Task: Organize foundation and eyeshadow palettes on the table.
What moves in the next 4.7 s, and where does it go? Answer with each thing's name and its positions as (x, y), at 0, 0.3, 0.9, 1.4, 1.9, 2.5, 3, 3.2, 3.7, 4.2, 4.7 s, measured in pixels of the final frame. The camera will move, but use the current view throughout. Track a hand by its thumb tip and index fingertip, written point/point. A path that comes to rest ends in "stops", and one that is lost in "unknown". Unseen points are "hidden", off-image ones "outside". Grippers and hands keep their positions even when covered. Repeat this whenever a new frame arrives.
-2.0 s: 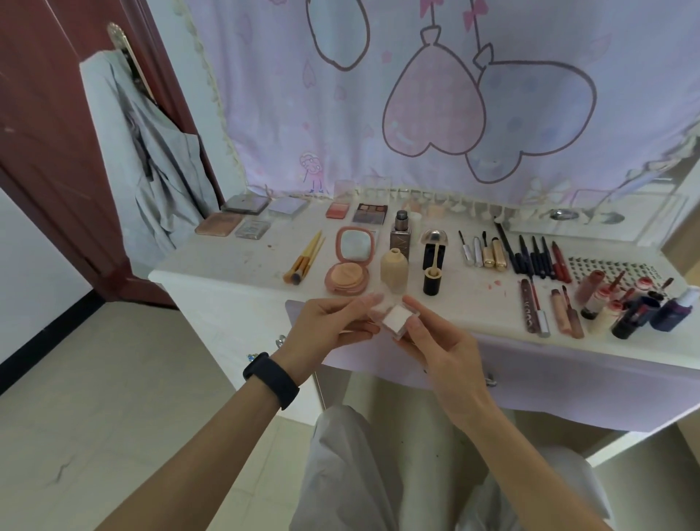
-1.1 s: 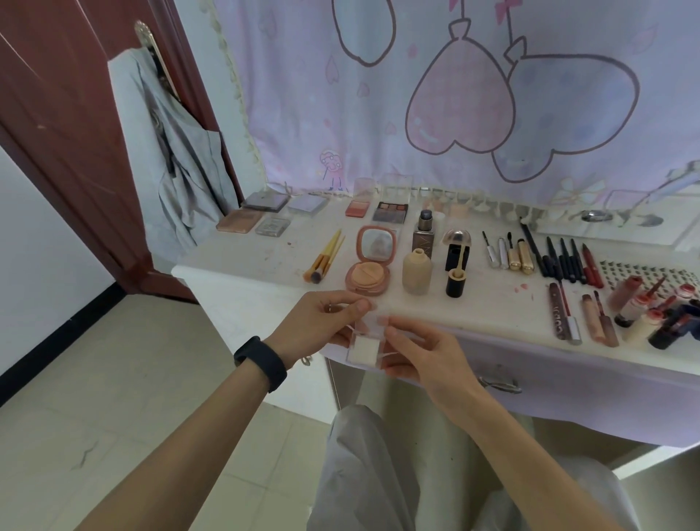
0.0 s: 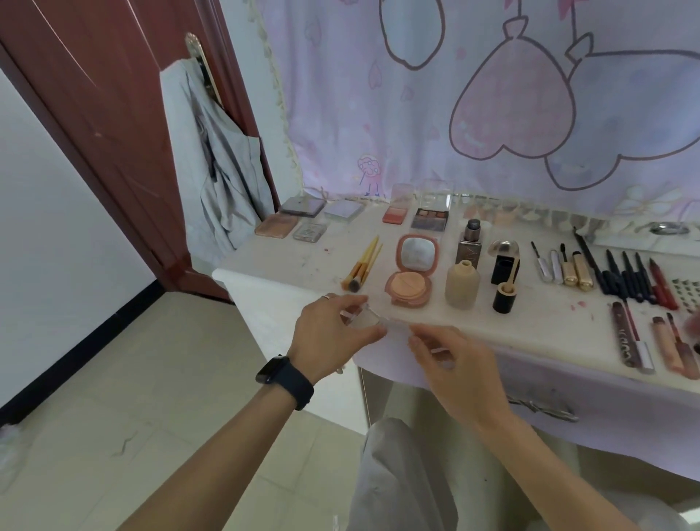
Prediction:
small white single eyeshadow with clear lid: (364, 317) (349, 247) (372, 236) (386, 228) stops
clear palette of reddish eyeshadows: (310, 231) (310, 231) (310, 231) (310, 231) (310, 231) (312, 229) (312, 252) (309, 257) (308, 280) (403, 323) (435, 336)
left hand: (385, 325)/(370, 293) (364, 247)/(347, 252) (399, 223)/(384, 235) (401, 227)/(381, 238) (399, 230)/(379, 241) (322, 237)/(314, 231) (322, 254)/(312, 256) (318, 259)/(311, 261) (319, 285)/(301, 270) (406, 343)/(398, 290) (366, 268)/(362, 269)
right hand: (412, 342)/(408, 328) (426, 353)/(423, 333) (427, 349)/(419, 326) (425, 343)/(420, 324) (425, 342)/(421, 323) (427, 339)/(423, 322) (428, 338)/(423, 323) (428, 337)/(423, 324) (430, 340)/(425, 323) (423, 310)/(413, 320) (442, 324)/(442, 317)

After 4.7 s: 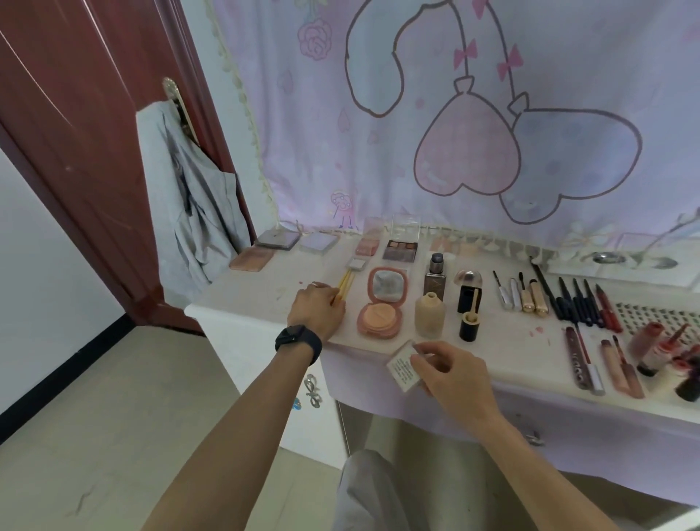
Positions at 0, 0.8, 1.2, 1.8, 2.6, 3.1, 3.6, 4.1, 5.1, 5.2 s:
clear palette of reddish eyeshadows: (406, 367) (406, 369) (408, 368) (428, 405) (433, 407) (441, 410) (440, 408) (429, 417) (440, 420) (441, 420)
bunch of yellow makeup brushes: (341, 291) (340, 295) (337, 300) (338, 306) stops
left hand: (339, 301)/(336, 302) (337, 306)/(336, 298) (327, 308)/(329, 300) (417, 416)/(411, 378) (423, 396)/(423, 382) (425, 392)/(425, 391) (426, 396)/(437, 384) (419, 388)/(433, 403) (444, 423)/(435, 391) (442, 422)/(436, 387)
right hand: (412, 355)/(411, 348) (412, 357)/(409, 352) (414, 354)/(412, 349) (436, 409)/(431, 404) (446, 419)/(438, 403) (462, 396)/(436, 417) (459, 404)/(446, 406) (434, 441)/(437, 412) (441, 429)/(437, 388) (442, 430)/(436, 389)

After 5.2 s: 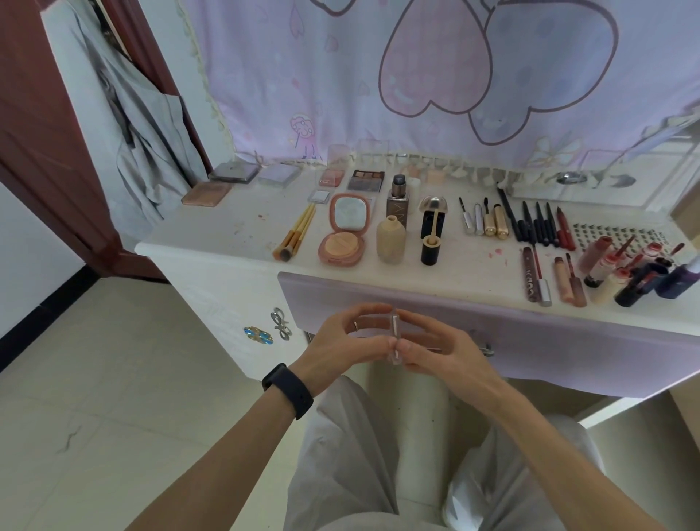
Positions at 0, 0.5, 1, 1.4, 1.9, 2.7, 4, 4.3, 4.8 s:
clear palette of reddish eyeshadows: (395, 335) (395, 341) (396, 328) (398, 331) (398, 327) (375, 322) (252, 229) stops
left hand: (397, 337)/(394, 307) (397, 334)/(391, 298) (402, 342)/(394, 292) (403, 332)/(398, 293) (400, 321)/(397, 302) (358, 316)/(373, 305) (270, 232)/(250, 243) (271, 238)/(255, 242) (269, 233)/(247, 231)
right hand: (396, 344)/(393, 309) (397, 351)/(397, 313) (410, 324)/(402, 303) (398, 333)/(396, 305) (401, 329)/(398, 305) (424, 295)/(401, 295) (363, 295)/(365, 282) (364, 298)/(366, 281) (363, 301)/(361, 274)

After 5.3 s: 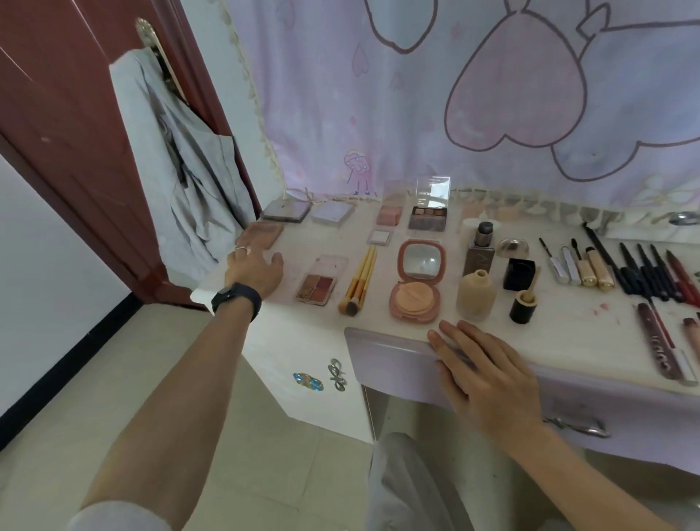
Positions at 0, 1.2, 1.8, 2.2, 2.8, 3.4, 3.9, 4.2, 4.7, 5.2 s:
brown four-pan makeup palette: (260, 234) (286, 261) (484, 360) (485, 371) (485, 387) (498, 406) (492, 422) (490, 418) (494, 410) (463, 404)
left hand: (276, 254)/(259, 243) (301, 265)/(271, 256) (490, 395)/(454, 318) (485, 381)/(458, 344) (507, 406)/(479, 351) (499, 450)/(478, 349) (498, 411)/(471, 399) (504, 419)/(472, 385) (455, 373)/(461, 368) (388, 333)/(408, 347)
right hand: (443, 360)/(438, 334) (442, 360)/(439, 331) (513, 375)/(510, 358) (517, 405)/(513, 376) (514, 423)/(498, 384) (501, 448)/(476, 389) (476, 492)/(485, 380) (492, 474)/(483, 375) (522, 431)/(495, 384) (489, 426)/(474, 391)

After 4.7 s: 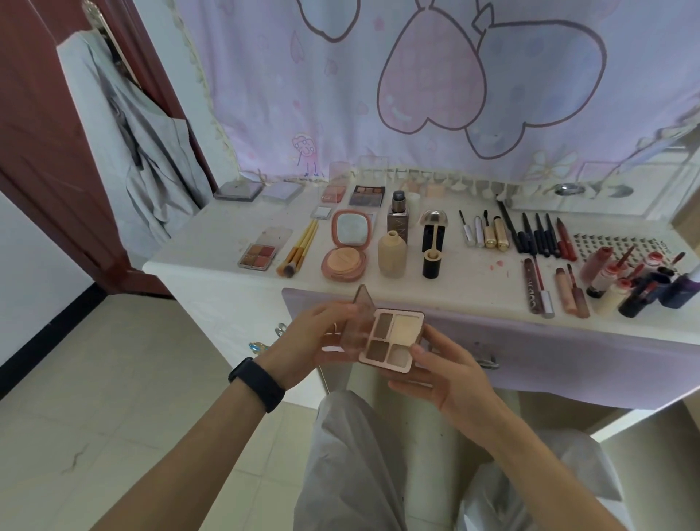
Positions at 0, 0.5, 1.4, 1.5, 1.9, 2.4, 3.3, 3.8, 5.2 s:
brown four-pan makeup palette: (392, 339) (368, 338) (229, 291) (209, 275) (204, 234) (207, 242) (200, 248) stops
white square powder compact with mirror: (281, 191) (281, 191) (281, 191) (281, 191) (281, 191) (281, 191) (281, 191) (281, 191) (283, 171)
left hand: (356, 308)/(369, 310) (305, 280)/(330, 297) (260, 288)/(239, 279) (238, 272)/(208, 260) (226, 239)/(183, 228) (227, 244)/(185, 230) (220, 254)/(179, 245) (277, 201)/(272, 180) (289, 169)/(265, 167)
right hand: (409, 352)/(398, 322) (387, 353)/(380, 329) (326, 338)/(328, 316) (340, 330)/(346, 304) (359, 321)/(356, 293) (358, 320)/(356, 292) (358, 312)/(355, 292) (350, 314)/(348, 296) (354, 306)/(352, 293)

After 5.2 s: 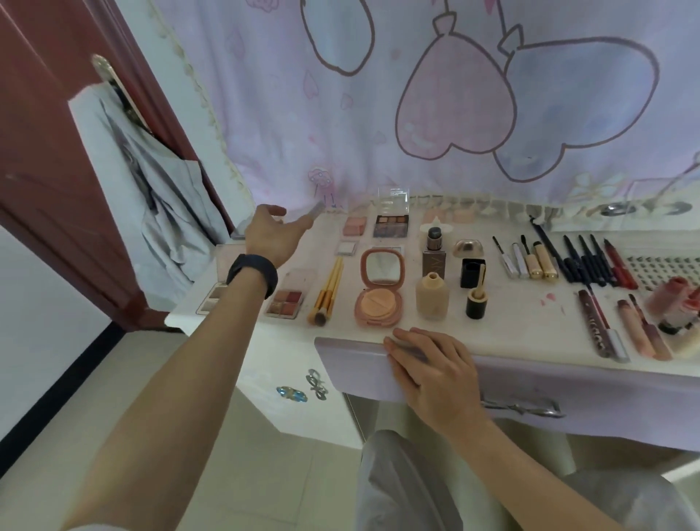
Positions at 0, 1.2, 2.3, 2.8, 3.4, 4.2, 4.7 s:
white square powder compact with mirror: (305, 214) (438, 365) (453, 397) (455, 401) (448, 395) (430, 413) (424, 413)
left hand: (313, 212)/(286, 210) (462, 394)/(418, 306) (451, 386)/(442, 332) (464, 405)/(445, 334) (439, 373)/(429, 340) (439, 433)/(429, 385) (430, 442)/(411, 381)
right hand: (395, 357)/(391, 341) (460, 375)/(441, 371) (450, 413)/(435, 362) (452, 419)/(443, 368) (456, 401)/(438, 372) (465, 396)/(442, 391) (463, 400)/(440, 387)

